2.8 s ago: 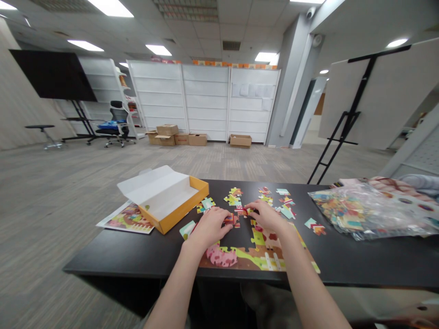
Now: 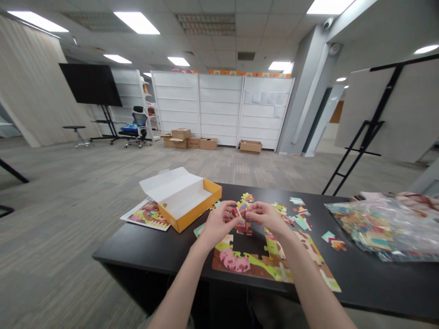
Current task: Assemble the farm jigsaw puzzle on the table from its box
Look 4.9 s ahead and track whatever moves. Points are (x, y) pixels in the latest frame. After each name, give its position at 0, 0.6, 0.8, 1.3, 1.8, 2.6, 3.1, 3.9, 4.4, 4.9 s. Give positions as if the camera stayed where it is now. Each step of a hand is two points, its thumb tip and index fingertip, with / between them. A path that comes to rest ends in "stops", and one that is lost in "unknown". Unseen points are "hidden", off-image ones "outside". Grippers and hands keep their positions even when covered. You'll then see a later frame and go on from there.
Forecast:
red and purple puzzle piece: (241, 211) (247, 214) (247, 217) (256, 218) (256, 219) (241, 221) (238, 220) (225, 221) (228, 225) (227, 225)
red barn window puzzle piece: hidden (226, 216) (226, 217) (226, 216) (228, 218) (230, 205) (232, 207) (222, 206) (227, 212) (227, 213)
left hand: (240, 220)/(236, 205) (219, 218)/(224, 208) (216, 222)/(223, 214) (224, 218)/(223, 212) (221, 220)/(228, 214) (235, 210)/(229, 208) (240, 216)/(233, 209) (226, 213)/(219, 203) (225, 218)/(228, 208) (224, 219)/(227, 215)
right hand: (245, 214)/(249, 212) (249, 212)/(249, 212) (251, 215)/(251, 214) (263, 215)/(261, 214) (261, 217)/(259, 216) (248, 218)/(246, 216) (244, 220)/(242, 219) (250, 230)/(248, 227) (232, 240)/(229, 233) (233, 240)/(229, 234)

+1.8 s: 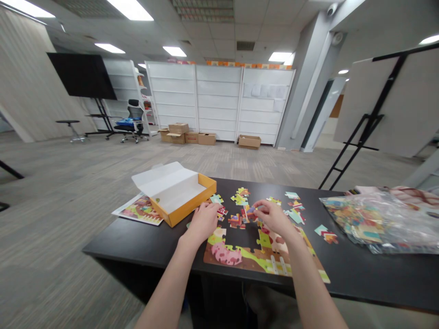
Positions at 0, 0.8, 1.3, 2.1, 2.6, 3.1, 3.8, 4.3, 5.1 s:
red and purple puzzle piece: (249, 213) (234, 215) (231, 214) (219, 215) (221, 219) stops
red barn window puzzle piece: (222, 212) (222, 200) (224, 201) (215, 200) (221, 206) stops
left hand: (215, 214)/(222, 208) (228, 204)/(222, 203) (232, 210)/(227, 204) (219, 207)/(213, 197) (219, 212)/(222, 203) (218, 213)/(221, 210) (209, 208)/(218, 200) (217, 203)/(223, 199) (214, 223)/(218, 224)
right hand: (255, 212)/(253, 210) (241, 212)/(239, 211) (237, 214)/(236, 213) (243, 224)/(241, 221) (225, 233)/(222, 227) stops

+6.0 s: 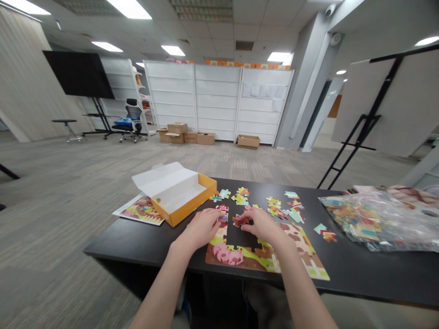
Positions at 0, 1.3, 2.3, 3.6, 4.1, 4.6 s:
barn window puzzle piece with green edge: (251, 208) (252, 211) (247, 211) stops
left hand: (219, 222)/(225, 217) (227, 224)/(228, 226) stops
right hand: (244, 227)/(239, 225) (255, 213)/(251, 210) (256, 216)/(254, 213) (253, 218)/(247, 218) (253, 215)/(248, 212) (255, 216)/(249, 217)

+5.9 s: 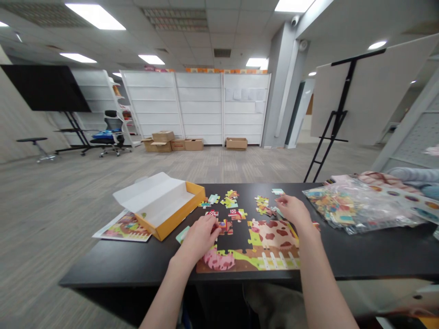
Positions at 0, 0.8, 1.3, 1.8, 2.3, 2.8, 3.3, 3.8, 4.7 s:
mint green puzzle piece: hidden (282, 207) (223, 204) (206, 202) (216, 199) (224, 195) (229, 202) stops
left hand: (218, 228)/(217, 231) (203, 221)/(205, 222) (209, 226)/(208, 227) (204, 227)/(208, 228) (206, 225)/(207, 227) stops
right hand: (276, 205)/(275, 203) (283, 204)/(284, 204) (229, 203)/(228, 199) (214, 201)/(209, 197) (220, 203)/(222, 198) (224, 200)/(229, 198) (236, 208)/(239, 202) (240, 211)/(241, 203) (236, 213)/(238, 204)

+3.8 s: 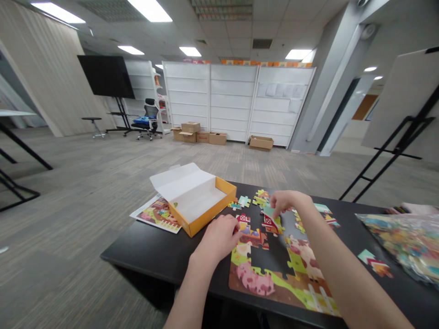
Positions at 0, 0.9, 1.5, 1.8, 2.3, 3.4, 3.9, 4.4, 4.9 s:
orange barn roof puzzle piece: (375, 264) (375, 264) (375, 264) (375, 264) (375, 264) (373, 260) (344, 233) (255, 210) (255, 211)
right hand: (275, 222)/(276, 212) (271, 223)/(272, 213) (320, 203)/(320, 203) (323, 211)/(315, 206) (330, 212)/(328, 209) (380, 271)/(369, 254) (343, 230)/(346, 234) (258, 211)/(261, 208) (258, 210)/(260, 209)

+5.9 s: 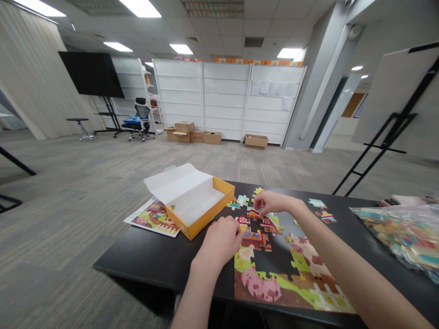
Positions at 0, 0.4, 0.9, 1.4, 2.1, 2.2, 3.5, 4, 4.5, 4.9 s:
teal and yellow puzzle piece: (234, 206) (234, 206) (234, 206) (235, 207) (236, 209) (235, 209) (269, 209) (300, 209) (294, 208) (299, 208)
mint puzzle piece with red tip: hidden hidden hidden hidden hidden hidden hidden (217, 238) (223, 227) (255, 203)
left hand: (240, 231)/(239, 237) (241, 231)/(239, 238) (240, 229)/(238, 235) (236, 215)/(235, 209) (232, 213)/(234, 205) (232, 213)/(234, 205) (268, 213)/(255, 212) (214, 242)/(212, 238) (221, 235)/(220, 226) (259, 204)/(250, 205)
right hand: (261, 217)/(257, 211) (262, 214)/(257, 211) (268, 202)/(266, 201) (287, 210)/(286, 213) (291, 219)/(287, 223) (291, 219)/(287, 222) (280, 223)/(275, 224) (303, 211)/(301, 202) (300, 209)/(294, 201) (307, 209)/(300, 198)

